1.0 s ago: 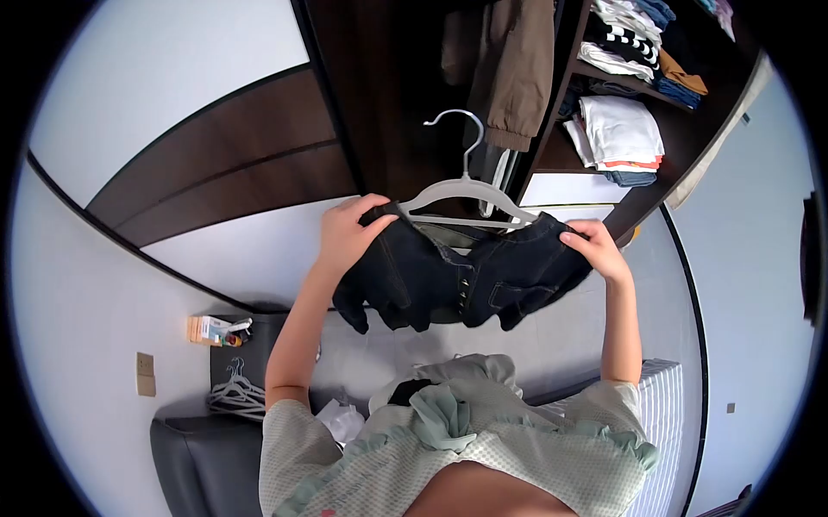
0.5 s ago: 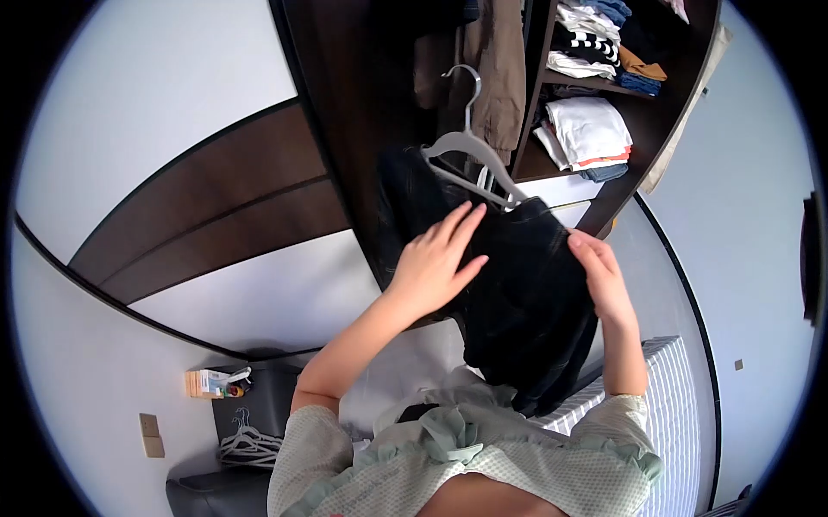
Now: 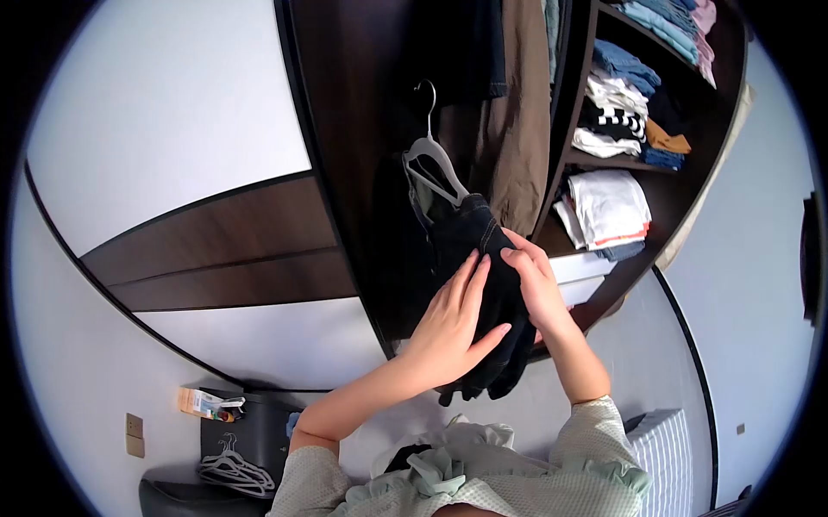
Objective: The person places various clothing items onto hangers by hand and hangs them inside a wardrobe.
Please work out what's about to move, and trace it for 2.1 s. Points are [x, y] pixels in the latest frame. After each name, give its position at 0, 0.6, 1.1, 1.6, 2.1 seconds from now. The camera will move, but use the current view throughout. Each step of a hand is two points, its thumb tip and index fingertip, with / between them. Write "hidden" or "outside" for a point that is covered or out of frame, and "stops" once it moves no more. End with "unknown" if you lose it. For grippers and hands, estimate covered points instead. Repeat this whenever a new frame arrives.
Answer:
dark denim garment on gray hanger: [463, 271] [467, 158] [441, 80] [441, 38] [442, 15]
left hand: [503, 328]/[485, 259] [491, 189]/[474, 110] [451, 81]/[429, 28] [456, 35]/outside outside
right hand: [504, 250]/[487, 231] [481, 119]/[458, 94] [432, 22]/[424, 7] outside outside

